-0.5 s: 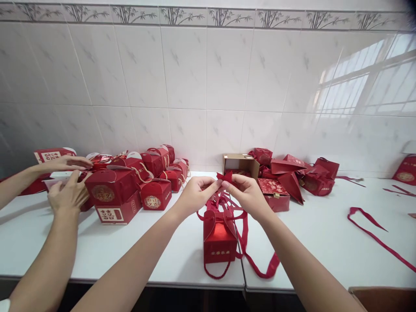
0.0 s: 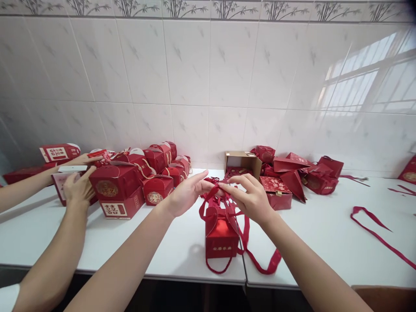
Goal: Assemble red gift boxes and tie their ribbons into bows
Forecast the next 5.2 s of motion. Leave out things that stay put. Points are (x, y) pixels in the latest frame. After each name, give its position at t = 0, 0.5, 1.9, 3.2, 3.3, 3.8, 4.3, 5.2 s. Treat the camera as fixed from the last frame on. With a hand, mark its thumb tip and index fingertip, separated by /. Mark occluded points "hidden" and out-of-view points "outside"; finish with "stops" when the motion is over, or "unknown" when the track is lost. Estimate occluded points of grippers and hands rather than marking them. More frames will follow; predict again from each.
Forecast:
red gift box with cord handles: (222, 237) (221, 233) (218, 247) (216, 245) (217, 245) (214, 245) (261, 231) (334, 209)
red satin ribbon: (216, 189) (221, 218) (219, 218) (217, 225) (218, 227) (214, 224) (261, 215) (340, 199)
small red gift box with gold emblem: (158, 191) (158, 191) (158, 191) (158, 191) (158, 191) (158, 191) (159, 189) (172, 195)
red satin ribbon: (263, 270) (263, 270) (263, 270) (263, 270) (263, 270) (263, 270) (263, 270) (273, 246)
left hand: (211, 170)/(221, 195) (163, 236)/(159, 240) (211, 227)/(221, 226) (206, 220)/(201, 230) (204, 220)/(199, 229) (202, 225)/(199, 220) (164, 192)/(147, 178) (180, 198)/(166, 189)
right hand: (232, 188)/(218, 186) (279, 222)/(281, 224) (222, 223)/(219, 226) (241, 227)/(240, 220) (242, 226)/(241, 218) (235, 244)/(235, 212) unknown

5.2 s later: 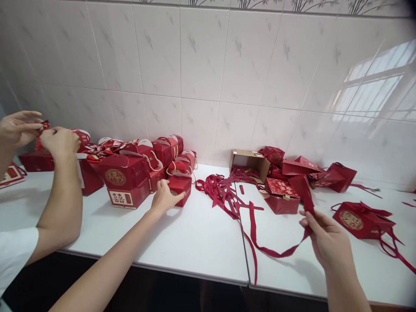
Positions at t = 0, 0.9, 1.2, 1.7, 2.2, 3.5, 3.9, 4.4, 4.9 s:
small red gift box with gold emblem: (179, 190) (214, 246) (215, 245) (215, 246) (214, 246) (217, 257) (218, 248) (221, 249) (221, 243)
red satin ribbon: (286, 253) (236, 226) (236, 223) (235, 225) (229, 223) (204, 222) (211, 222) (226, 229) (225, 229)
left hand: (185, 193)/(172, 183) (216, 234)/(223, 230) (215, 234)/(224, 228) (217, 235)/(225, 227) (216, 217)/(221, 220) (204, 231)/(204, 215) (176, 225)/(179, 220) (212, 224)/(208, 229) (204, 223)/(194, 235)
right hand: (303, 213)/(303, 211) (237, 220)/(243, 235) (239, 219)/(243, 233) (239, 220)/(243, 232) (226, 223)/(223, 215) (211, 223)/(206, 226) (244, 222)/(239, 217) (242, 233)/(239, 235) (250, 225)/(250, 232)

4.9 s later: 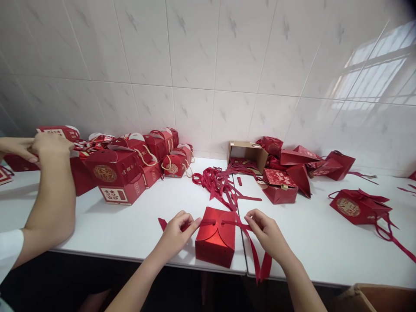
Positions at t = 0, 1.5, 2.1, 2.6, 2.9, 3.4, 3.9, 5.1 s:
small red gift box with gold emblem: (216, 237) (217, 243) (216, 254) (212, 252) (212, 249) (213, 240) (215, 238) (224, 246)
red satin ribbon: (221, 223) (220, 215) (225, 166) (209, 182) (208, 181) (214, 210) (217, 222) (222, 220)
left hand: (199, 218)/(189, 230) (172, 163)/(180, 163) (227, 167)/(228, 183) (201, 158)/(202, 195) (205, 165)/(222, 196) (162, 198)/(154, 212) (194, 215)/(191, 214) (212, 219)/(221, 229)
right hand: (246, 217)/(247, 224) (279, 176)/(270, 174) (226, 173)/(230, 179) (232, 186)/(212, 185) (233, 188)/(214, 182) (271, 213)/(282, 226) (247, 213)/(242, 204) (237, 215)/(234, 222)

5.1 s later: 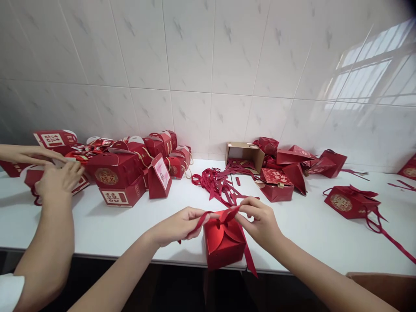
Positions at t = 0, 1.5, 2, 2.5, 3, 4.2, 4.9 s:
small red gift box with gold emblem: (224, 240) (218, 238) (219, 236) (219, 237) hidden (341, 210) (341, 210)
red satin ribbon: (222, 216) (218, 221) (219, 218) (219, 221) hidden (350, 196) (350, 196)
long red ribbon: (249, 256) (249, 256) (249, 256) (249, 256) (249, 256) (231, 193) (217, 182)
left hand: (213, 215)/(221, 225) (200, 222)/(200, 224) (202, 212)/(196, 221) (201, 229)/(197, 236) (205, 244)/(208, 213) (242, 225)/(244, 208) (214, 200)/(221, 188)
right hand: (236, 211)/(233, 218) (236, 221)/(237, 222) (243, 218)/(240, 211) (233, 253)/(230, 200) unknown

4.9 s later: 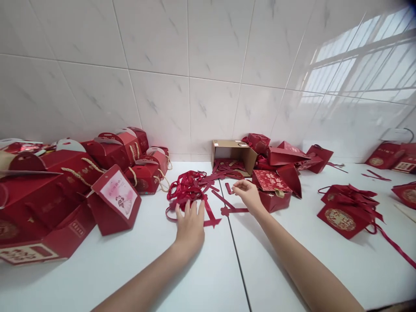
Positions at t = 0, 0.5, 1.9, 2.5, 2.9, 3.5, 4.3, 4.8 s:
long red ribbon: (205, 212) (198, 234) stops
red strap with flower-shaped end: (235, 211) (232, 206) (234, 197) (237, 198) (235, 196) (234, 200) (228, 205) (231, 201)
left hand: (202, 226)/(209, 206) (225, 209)/(226, 209) (227, 217)/(227, 213) (226, 212)/(227, 212) (233, 217)/(219, 237) (173, 285)/(182, 266) (173, 251)/(171, 294) unknown
right hand: (230, 185)/(233, 186) (241, 207)/(242, 204) (233, 217)/(235, 216) (232, 216)/(234, 216) (233, 216)/(235, 215) (238, 223)/(238, 222) (233, 232)/(232, 235) (237, 225)/(240, 217)

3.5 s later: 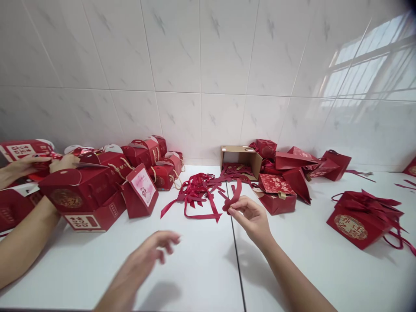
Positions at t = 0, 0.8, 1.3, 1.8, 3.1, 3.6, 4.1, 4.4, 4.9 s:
red strap with flower-shaped end: (235, 196) (229, 200) (232, 196) (233, 235) outside outside outside (247, 309) outside
red gift box with pink picture: (140, 192) (140, 192) (140, 192) (140, 192) (140, 192) (142, 195) (178, 239) (211, 286) (201, 291)
left hand: (176, 241)/(185, 235) (178, 218)/(175, 247) unknown
right hand: (231, 210)/(232, 210) (227, 217)/(226, 219) (230, 211)/(233, 205) (225, 257)/(237, 214) outside unknown

